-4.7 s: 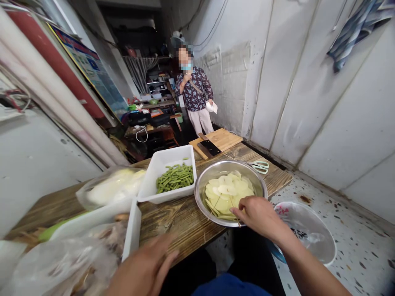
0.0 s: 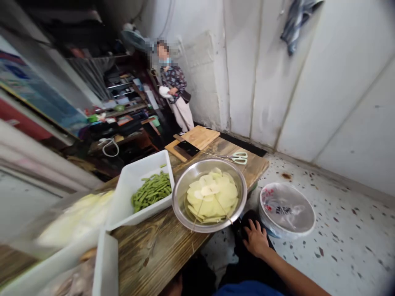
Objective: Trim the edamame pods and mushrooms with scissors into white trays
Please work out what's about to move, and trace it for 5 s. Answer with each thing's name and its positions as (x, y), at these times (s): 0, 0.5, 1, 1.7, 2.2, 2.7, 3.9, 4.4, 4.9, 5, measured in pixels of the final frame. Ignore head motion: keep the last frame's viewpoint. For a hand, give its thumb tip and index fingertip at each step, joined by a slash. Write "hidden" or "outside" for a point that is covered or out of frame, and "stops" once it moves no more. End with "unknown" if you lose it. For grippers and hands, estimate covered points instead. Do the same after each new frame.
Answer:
clear plastic bag of shiitake mushrooms: (71, 280) (71, 280) (71, 280) (71, 280) outside outside hidden outside outside (24, 219)

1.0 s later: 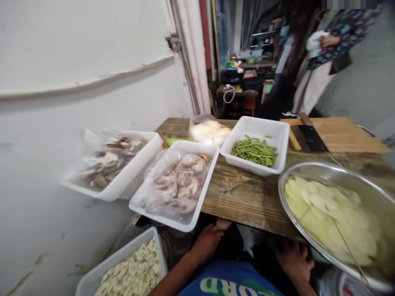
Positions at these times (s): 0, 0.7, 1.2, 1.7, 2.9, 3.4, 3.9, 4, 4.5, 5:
clear plastic bag of shiitake mushrooms: (179, 183) (179, 183) (181, 183) (171, 180) (160, 196) (162, 167) (193, 115) (211, 117) (239, 101) (251, 119)
left hand: (218, 238)/(225, 239) (245, 265)/(253, 255) (154, 200)/(154, 188) (151, 206)/(168, 196) (104, 180)/(114, 184) (110, 177)/(101, 154) (140, 198)/(132, 177) (149, 200)/(145, 180) (155, 206)/(157, 190) (157, 208)/(163, 201)
right hand: (278, 247)/(279, 242) (272, 255)/(270, 248) unknown

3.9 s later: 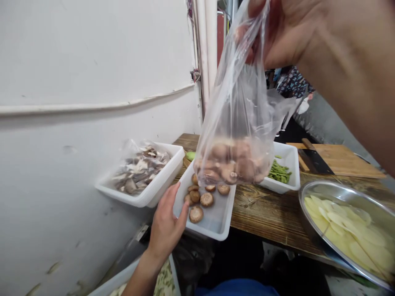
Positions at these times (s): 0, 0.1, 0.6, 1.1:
clear plastic bag of shiitake mushrooms: (236, 136) (250, 138) (265, 127) (270, 141)
left hand: (187, 202)/(180, 183) (193, 205)/(188, 186) (195, 211)/(193, 197) (193, 215)/(194, 209)
right hand: outside (262, 3)/outside (289, 43)/(301, 34) (284, 86)/(289, 85)

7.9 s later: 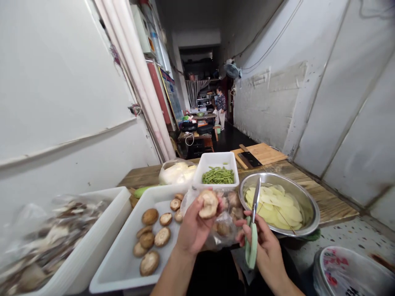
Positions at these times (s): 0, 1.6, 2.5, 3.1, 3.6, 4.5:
scissors with pale green handles: (252, 226) (217, 191) (236, 244) (228, 241) (231, 243) (232, 235)
brown shiitake mushroom: (208, 204) hidden (205, 210) (205, 214) (206, 216) (201, 224)
right hand: (242, 229)/(242, 217) (207, 192)/(208, 190) (234, 252)/(234, 235) (225, 249)/(227, 229) (229, 246)/(233, 241) (233, 243)/(231, 226)

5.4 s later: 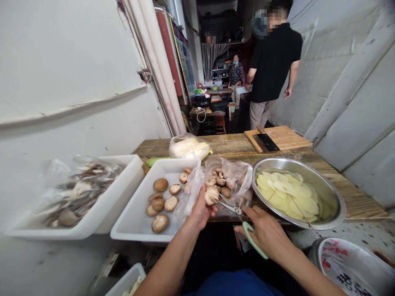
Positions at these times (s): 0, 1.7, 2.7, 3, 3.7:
scissors with pale green handles: (243, 220) (238, 206) (244, 216) (248, 223) (236, 216)
brown shiitake mushroom: (211, 195) (160, 184) stops
brown shiitake mushroom: hidden hidden hidden (218, 186) (208, 192)
left hand: (205, 183)/(214, 194) (163, 187)/(166, 181) (212, 179)/(214, 180) (219, 180)/(217, 181) (211, 192)/(208, 182)
right hand: (240, 226)/(240, 209) (237, 193)/(228, 207) (238, 207)/(229, 217) (236, 221)/(237, 212) (235, 220)/(235, 205)

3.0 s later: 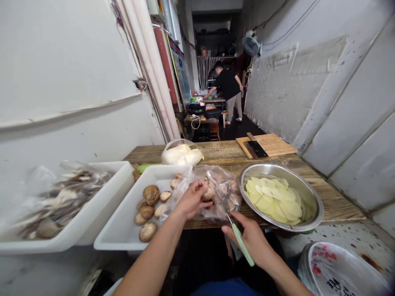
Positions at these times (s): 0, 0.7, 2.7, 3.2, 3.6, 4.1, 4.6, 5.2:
scissors with pale green handles: (234, 227) (224, 221) (224, 221) (217, 223) (216, 220) (213, 218) (222, 206) (229, 208)
brown shiitake mushroom: (207, 192) (197, 197) (193, 204) (188, 201) (188, 204) (160, 225) (136, 202) hidden
left hand: (208, 186)/(206, 187) (199, 197)/(197, 187) (199, 182)/(193, 199) (191, 182)/(192, 205) (189, 188)/(195, 202) (168, 201)/(174, 212) (144, 193)/(146, 189) (208, 200)/(207, 200)
right hand: (223, 225)/(224, 217) (222, 225)/(224, 210) (220, 227)/(220, 209) (209, 227)/(214, 224) (206, 228)/(218, 232) (208, 205)/(203, 222) (218, 193)/(210, 206) (225, 197)/(216, 208)

